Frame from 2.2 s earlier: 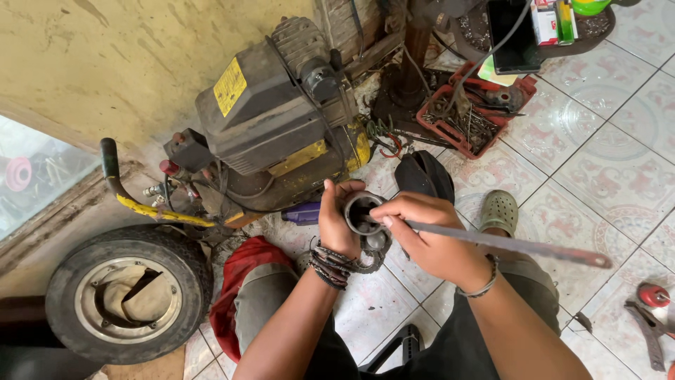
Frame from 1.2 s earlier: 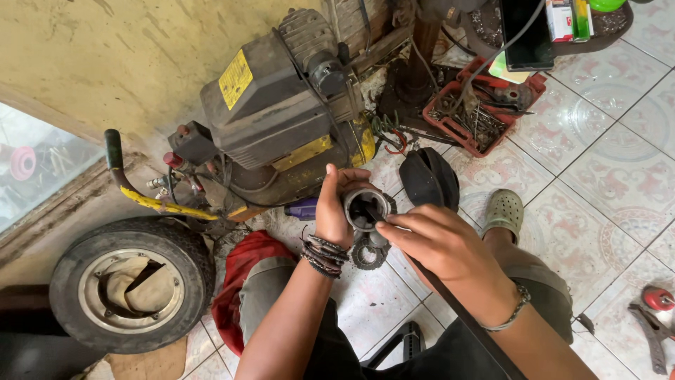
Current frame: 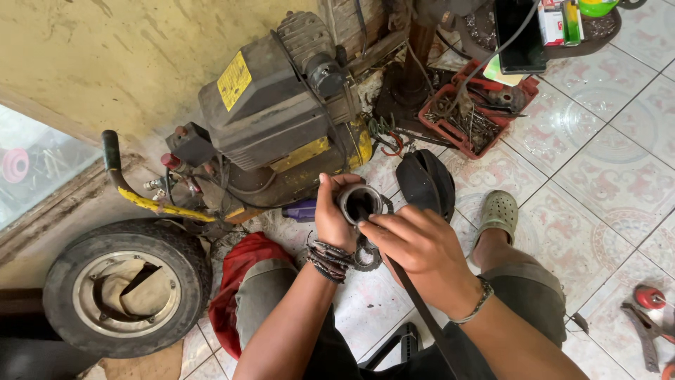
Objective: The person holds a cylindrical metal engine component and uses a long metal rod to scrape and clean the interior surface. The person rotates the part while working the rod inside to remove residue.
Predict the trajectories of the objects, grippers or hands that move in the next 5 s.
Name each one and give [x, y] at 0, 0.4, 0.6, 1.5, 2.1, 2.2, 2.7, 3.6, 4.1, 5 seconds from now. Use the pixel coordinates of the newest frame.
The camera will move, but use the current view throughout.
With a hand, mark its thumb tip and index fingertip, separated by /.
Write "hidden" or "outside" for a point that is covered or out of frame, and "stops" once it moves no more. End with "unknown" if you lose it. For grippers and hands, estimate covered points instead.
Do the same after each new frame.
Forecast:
cylindrical metal piston: [361, 204] [355, 206] [352, 205] [357, 204] [367, 208] [366, 207] [366, 210] [351, 213] stops
long flat metal rod (hacksaw blade): [417, 300] [464, 288] [431, 298] [467, 274] [508, 212] [511, 244] [446, 297] [452, 295] [473, 290] [499, 292]
left hand: [321, 177]/[358, 179] [316, 176]/[355, 179] [312, 176]/[352, 174] [318, 175]/[354, 179] [327, 177]/[357, 185] [327, 179]/[358, 186] [328, 178]/[361, 188] [314, 186]/[350, 189] [308, 191]/[354, 189] [305, 202]/[352, 189]
right hand: [386, 231]/[362, 227] [385, 226]/[367, 224] [379, 233]/[362, 230] [398, 220]/[380, 220] [413, 211]/[399, 211] [414, 206]/[396, 207] [394, 226]/[375, 231] [392, 236]/[367, 235] [401, 231]/[386, 228] [403, 239]/[388, 236]

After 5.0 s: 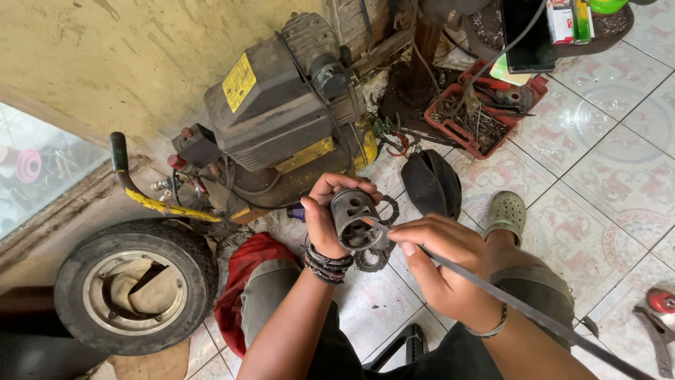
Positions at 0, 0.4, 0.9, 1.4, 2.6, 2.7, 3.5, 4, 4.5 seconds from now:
long flat metal rod (hacksaw blade): [504, 297] [490, 303] [505, 301] [501, 305] [513, 269] [496, 259] [517, 262] [509, 247] [513, 278]
left hand: [308, 202]/[355, 189] [313, 198]/[363, 185] [319, 193]/[371, 185] [323, 185]/[372, 180] [314, 181]/[358, 178] [317, 180]/[361, 179] [310, 183]/[351, 181] stops
right hand: [406, 241]/[391, 237] [409, 245]/[392, 241] [405, 247]/[386, 240] [411, 246]/[386, 241] [403, 222]/[387, 225] [402, 218]/[387, 221] [411, 214]/[396, 220] stops

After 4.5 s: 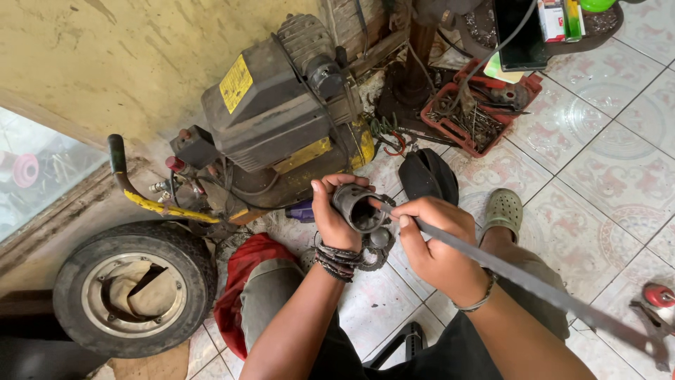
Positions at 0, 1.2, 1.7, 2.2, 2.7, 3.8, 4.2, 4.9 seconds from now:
cylindrical metal piston: [360, 208] [362, 206] [362, 201] [377, 205] [377, 211] [366, 206] [367, 211] [365, 204]
long flat metal rod (hacksaw blade): [508, 271] [462, 288] [511, 276] [510, 237] [512, 285] [480, 287] [494, 287] [436, 281]
left hand: [311, 182]/[350, 181] [317, 179]/[352, 179] [326, 177]/[349, 174] [354, 186]/[366, 178] [362, 194]/[374, 181] [342, 187]/[353, 173] [342, 187]/[354, 175] [337, 183]/[357, 175]
right hand: [408, 210]/[392, 218] [388, 218]/[386, 231] [413, 210]/[404, 220] [413, 200]/[405, 214] [424, 223]/[409, 239] [418, 233]/[407, 243] [407, 218]/[400, 235] [389, 226]/[387, 238]

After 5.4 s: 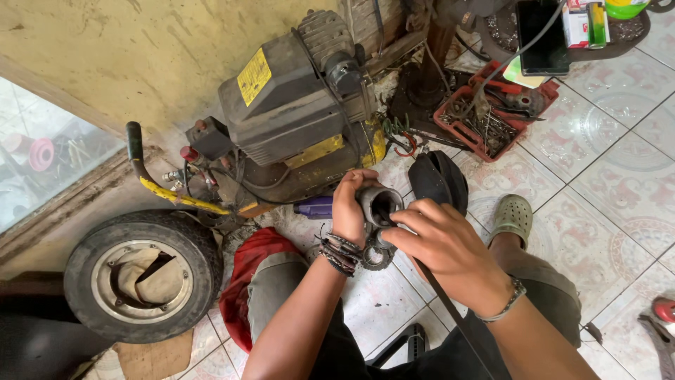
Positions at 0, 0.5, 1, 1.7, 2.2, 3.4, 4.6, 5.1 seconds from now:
cylindrical metal piston: [381, 205] [379, 206] [366, 206] [365, 209] [363, 208] [369, 209] [373, 210] [358, 206]
long flat metal rod (hacksaw blade): [438, 288] [449, 291] [485, 284] [526, 287] [491, 293] [508, 296] [429, 305] [471, 292]
left hand: [357, 177]/[377, 177] [356, 179]/[374, 175] [340, 183]/[359, 172] [336, 189]/[354, 178] [332, 187]/[352, 179] [341, 179]/[368, 179] [339, 185]/[365, 181] [320, 179]/[349, 177]
right hand: [413, 240]/[388, 238] [416, 235]/[393, 240] [416, 225]/[398, 232] [419, 222]/[407, 240] [410, 223]/[399, 239] [399, 233]/[389, 236] [388, 251]/[387, 258] [405, 239]/[391, 236]

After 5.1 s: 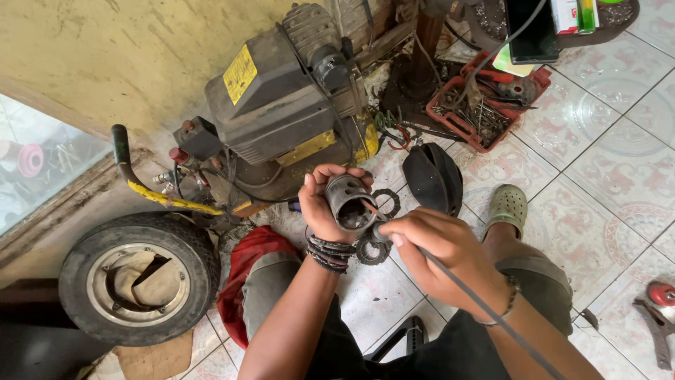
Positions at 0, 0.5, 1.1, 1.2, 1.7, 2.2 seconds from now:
cylindrical metal piston: [351, 203] [366, 204] stops
long flat metal rod (hacksaw blade): [464, 287] [471, 282] [476, 263] [481, 255] [489, 257] [483, 278]
left hand: [311, 177]/[341, 174] [331, 170]/[366, 171] [328, 170]/[363, 170] [325, 169]/[358, 169] [328, 170]/[364, 171] [322, 169]/[360, 170]
right hand: [396, 235]/[383, 232] [393, 224]/[377, 226] [389, 210]/[373, 210] [394, 206]/[381, 210] [391, 212]/[379, 219] [392, 220]/[379, 224]

